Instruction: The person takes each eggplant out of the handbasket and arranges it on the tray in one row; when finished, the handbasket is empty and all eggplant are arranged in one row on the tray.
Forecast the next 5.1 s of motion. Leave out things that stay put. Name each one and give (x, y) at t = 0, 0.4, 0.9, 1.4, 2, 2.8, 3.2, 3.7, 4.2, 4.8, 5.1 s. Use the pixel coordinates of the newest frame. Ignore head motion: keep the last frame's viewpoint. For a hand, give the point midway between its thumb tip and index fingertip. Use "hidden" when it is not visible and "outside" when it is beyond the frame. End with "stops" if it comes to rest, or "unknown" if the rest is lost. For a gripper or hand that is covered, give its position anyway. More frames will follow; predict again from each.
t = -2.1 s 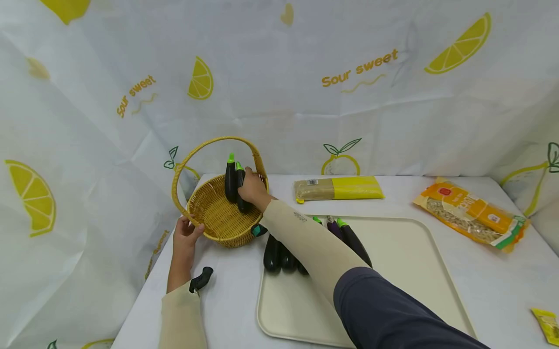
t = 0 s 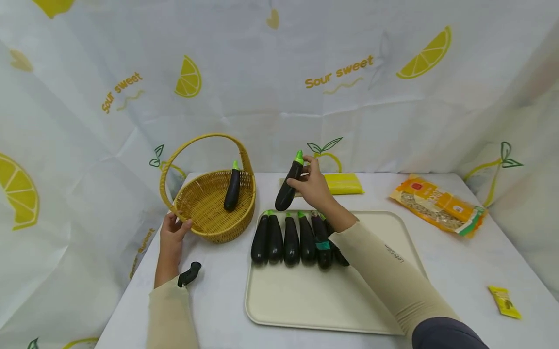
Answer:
dark eggplant with green stem: (290, 183) (318, 192) (352, 210) (358, 231) (358, 240) stops
right hand: (301, 168) (330, 175) (362, 190) (362, 212) (360, 222) (322, 199) (272, 187) (239, 175) (239, 171) stops

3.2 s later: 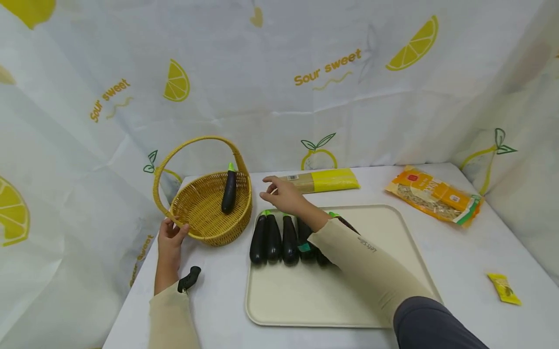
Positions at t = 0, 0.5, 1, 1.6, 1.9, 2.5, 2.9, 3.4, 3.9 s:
dark eggplant with green stem: (230, 190) (230, 191) (229, 191) (224, 190) (226, 190) (258, 192) (295, 193) (363, 200) (371, 231)
right hand: (268, 186) (233, 177) (234, 172) (231, 170) (235, 170) (265, 173) (302, 173) (370, 179) (373, 209)

